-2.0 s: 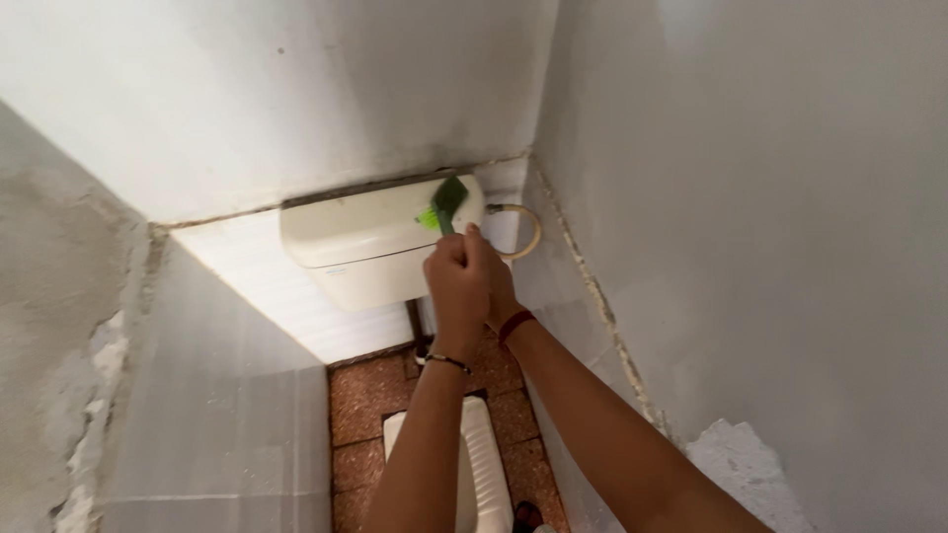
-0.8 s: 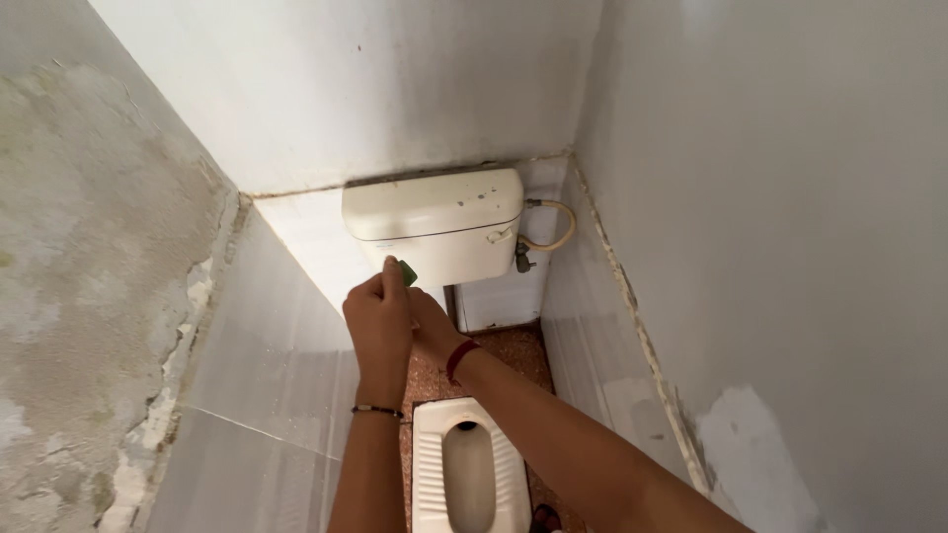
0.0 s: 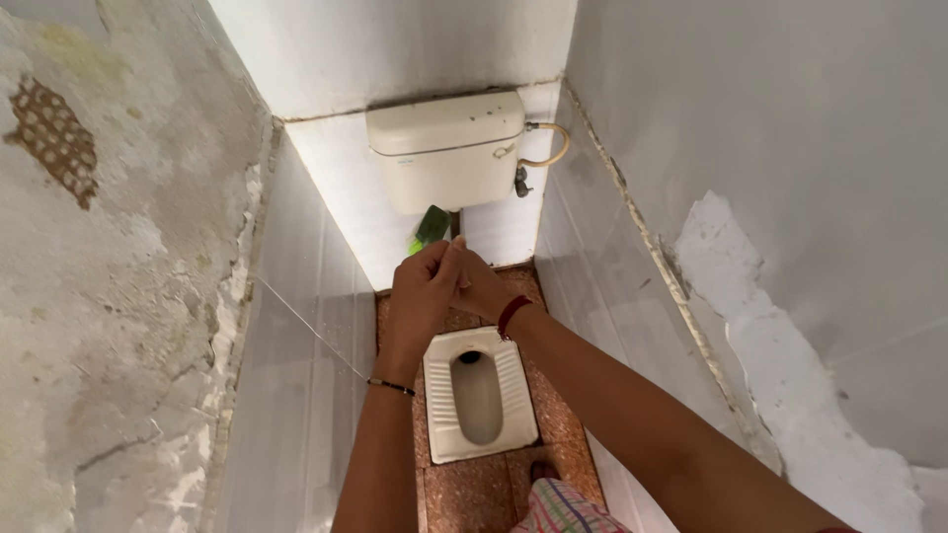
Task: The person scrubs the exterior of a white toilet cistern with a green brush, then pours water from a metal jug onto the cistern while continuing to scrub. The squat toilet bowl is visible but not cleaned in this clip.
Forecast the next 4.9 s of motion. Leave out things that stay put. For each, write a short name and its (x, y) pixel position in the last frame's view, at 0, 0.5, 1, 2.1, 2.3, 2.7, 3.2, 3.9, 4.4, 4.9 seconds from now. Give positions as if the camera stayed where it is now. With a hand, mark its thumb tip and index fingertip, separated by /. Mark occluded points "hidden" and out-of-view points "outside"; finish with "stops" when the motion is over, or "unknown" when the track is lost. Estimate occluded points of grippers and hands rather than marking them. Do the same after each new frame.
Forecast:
green scrubbing brush: (428, 238) (448, 266) (448, 254) (417, 78) (421, 66) (440, 49) (494, 44) (496, 48) (502, 32) (505, 35)
left hand: (462, 241)/(459, 282) (487, 272)/(486, 301) (489, 268)/(489, 294) (457, 97)/(462, 98) (460, 79)/(464, 84) (465, 55)/(469, 74) (510, 55)/(512, 76) (495, 41)/(504, 62) (498, 15)/(505, 43) (500, 18)/(509, 46)
right hand: (435, 284)/(448, 280) (457, 314)/(467, 305) (454, 295)/(470, 292) (418, 133)/(417, 124) (419, 115)/(421, 114) (433, 105)/(438, 103) (476, 90)/(485, 91) (476, 94)/(482, 96) (480, 94)/(492, 89) (482, 86)/(490, 82)

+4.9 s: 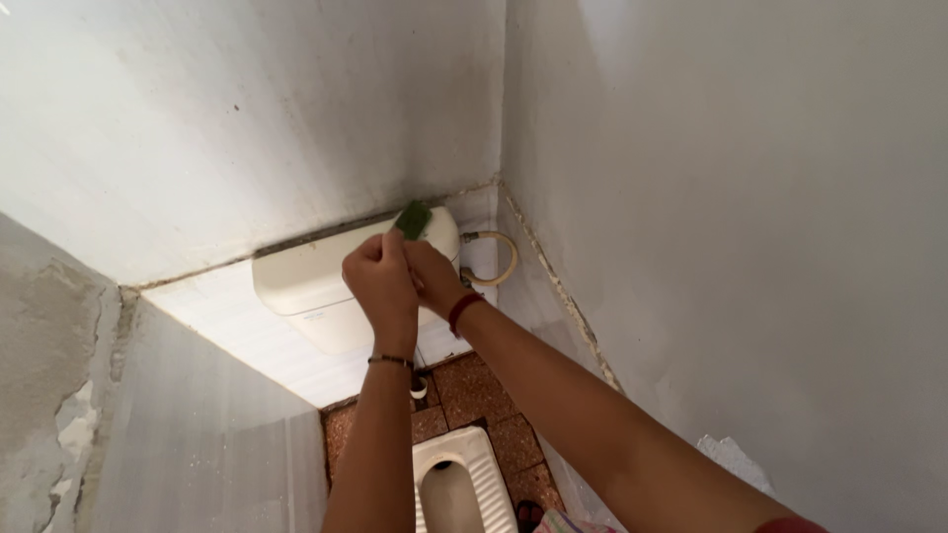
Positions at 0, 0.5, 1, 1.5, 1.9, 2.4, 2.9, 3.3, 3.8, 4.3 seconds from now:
green scrubbing brush: (407, 231) (410, 224) (413, 204) (422, 202) (428, 204) (418, 206) (353, 251) (280, 301) (306, 379) outside
left hand: (392, 232)/(409, 267) (388, 223)/(404, 261) (393, 198)/(411, 231) (417, 204)/(434, 232) (427, 201)/(440, 229) (429, 207)/(442, 238) (365, 277)/(373, 294) (314, 331)/(317, 363) (346, 407)/(347, 446) outside
right hand: (392, 277)/(401, 273) (394, 266)/(404, 268) (398, 248)/(404, 247) (417, 244)/(425, 251) (421, 243)/(430, 250) (412, 245)/(417, 254) (347, 296)/(353, 302) (287, 339)/(286, 348) (306, 418)/(307, 427) outside

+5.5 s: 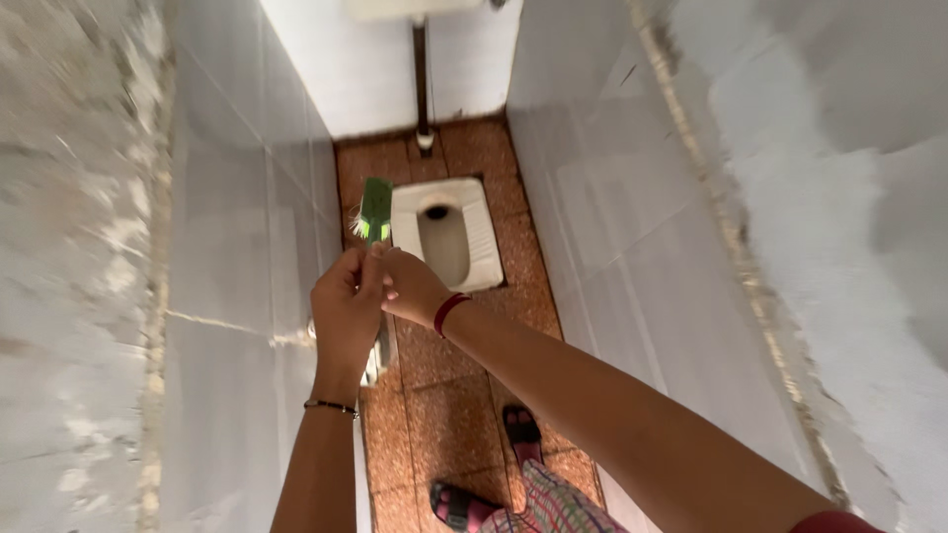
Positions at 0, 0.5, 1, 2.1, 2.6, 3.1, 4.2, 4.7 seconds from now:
green scrubbing brush: (373, 240) (385, 311) (406, 337) (424, 345) (417, 338) (407, 349) (420, 345) (421, 348)
white tap knob: hidden (314, 332) (340, 353) hidden hidden hidden hidden hidden
left hand: (378, 251)/(389, 276) (348, 338)/(347, 338) (369, 366)/(351, 345) (355, 344)/(343, 364) (350, 337)/(338, 364) (351, 344)/(334, 365) (354, 359)/(332, 365) (358, 363)/(335, 364)
right hand: (373, 292)/(372, 288) (379, 342)/(374, 346) (416, 370)/(406, 371) (446, 369)/(443, 369) (443, 363)/(437, 363) (426, 378)/(425, 378) (437, 370)/(437, 371) (440, 370)/(439, 371)

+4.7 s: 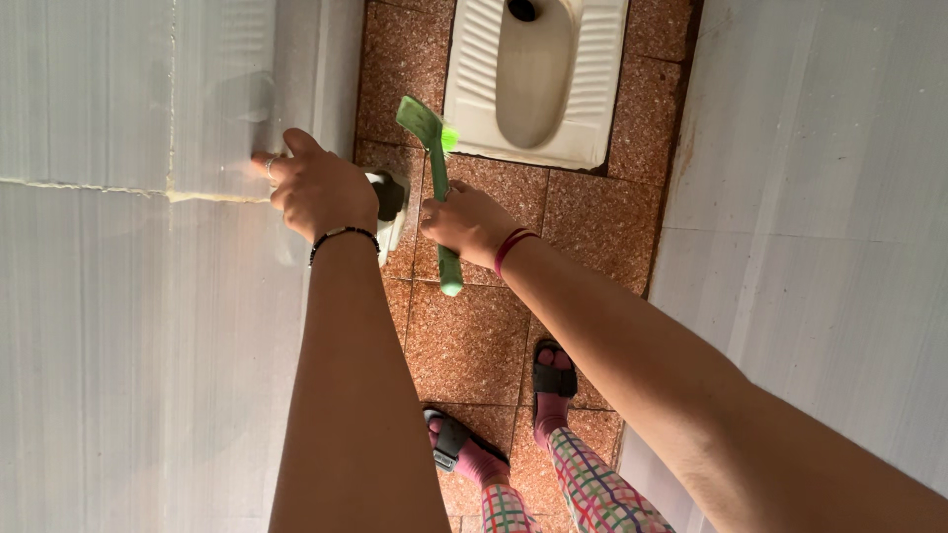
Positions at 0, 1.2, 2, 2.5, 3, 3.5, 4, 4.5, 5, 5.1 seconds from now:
metal jug: (388, 210) (388, 210) (388, 210) (388, 210) (388, 210) (388, 210) (388, 210) (388, 210) (409, 177) (426, 162)
white tap knob: hidden hidden hidden hidden hidden (314, 155) (327, 156) (259, 130) stops
left hand: (330, 169)/(288, 152) (330, 144)/(281, 152) (336, 152)/(297, 177) (327, 158)/(302, 185) (340, 174)/(310, 191) (322, 186)/(314, 160) (336, 190)/(327, 158) (368, 274)/(323, 243) (369, 251)/(331, 235) (380, 243)/(339, 225)
right hand: (456, 242)/(453, 244) (457, 248)/(454, 247) (460, 249)/(457, 249) (459, 249)/(456, 249) (444, 246)/(447, 250) (452, 245)/(452, 245) (438, 258)/(434, 258) (428, 249)/(425, 246) (452, 249)/(443, 245) (449, 243)/(443, 238)

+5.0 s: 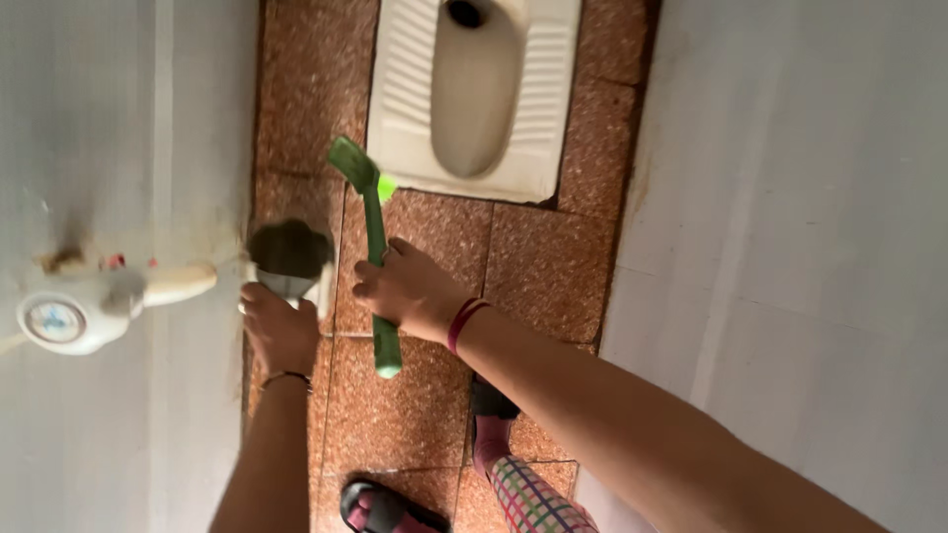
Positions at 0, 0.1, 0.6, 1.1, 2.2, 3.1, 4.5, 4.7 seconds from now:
green scrubbing brush: (376, 253) (372, 246) outside hidden hidden hidden hidden hidden
left hand: (301, 300)/(255, 288) (310, 295)/(260, 280) (324, 80)/outside unknown
right hand: (385, 305)/(374, 300) (377, 303)/(370, 298) (376, 81)/(362, 79) unknown

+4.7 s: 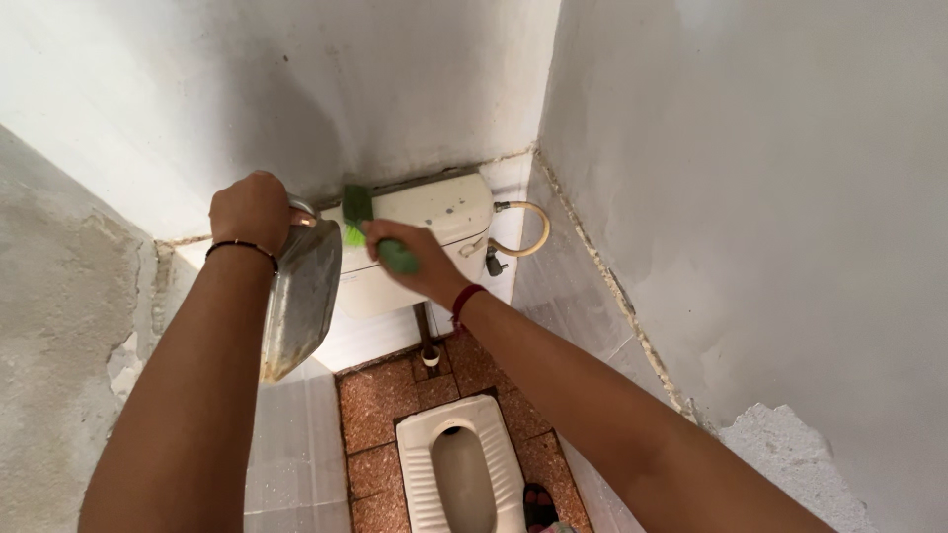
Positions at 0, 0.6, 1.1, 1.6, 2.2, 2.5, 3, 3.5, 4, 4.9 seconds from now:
green scrubbing brush: (373, 232) (380, 227) (368, 220) (368, 204) (381, 210) (390, 210) (392, 202) (406, 195) (406, 195) (443, 185)
metal jug: (302, 295) (307, 295) (319, 298) (316, 295) (323, 298) (327, 295) (329, 296) (333, 293) (337, 295) (346, 288)
left hand: (309, 222)/(269, 216) (317, 228)/(277, 219) (328, 233)/(289, 224) (329, 232)/(291, 219) (333, 234)/(298, 224) (336, 229)/(300, 221) (339, 230)/(305, 221) (348, 231)/(314, 220) (354, 233)/(320, 223) (364, 227)/(329, 218)
right hand: (375, 258)/(374, 260) (382, 235)/(378, 246) (383, 233)/(374, 244) (368, 220)/(362, 230) (370, 235)/(370, 240) (384, 231)/(381, 238) (386, 222)/(384, 228) (407, 210)/(399, 214) (401, 211)/(397, 218) (444, 201)/(436, 205)

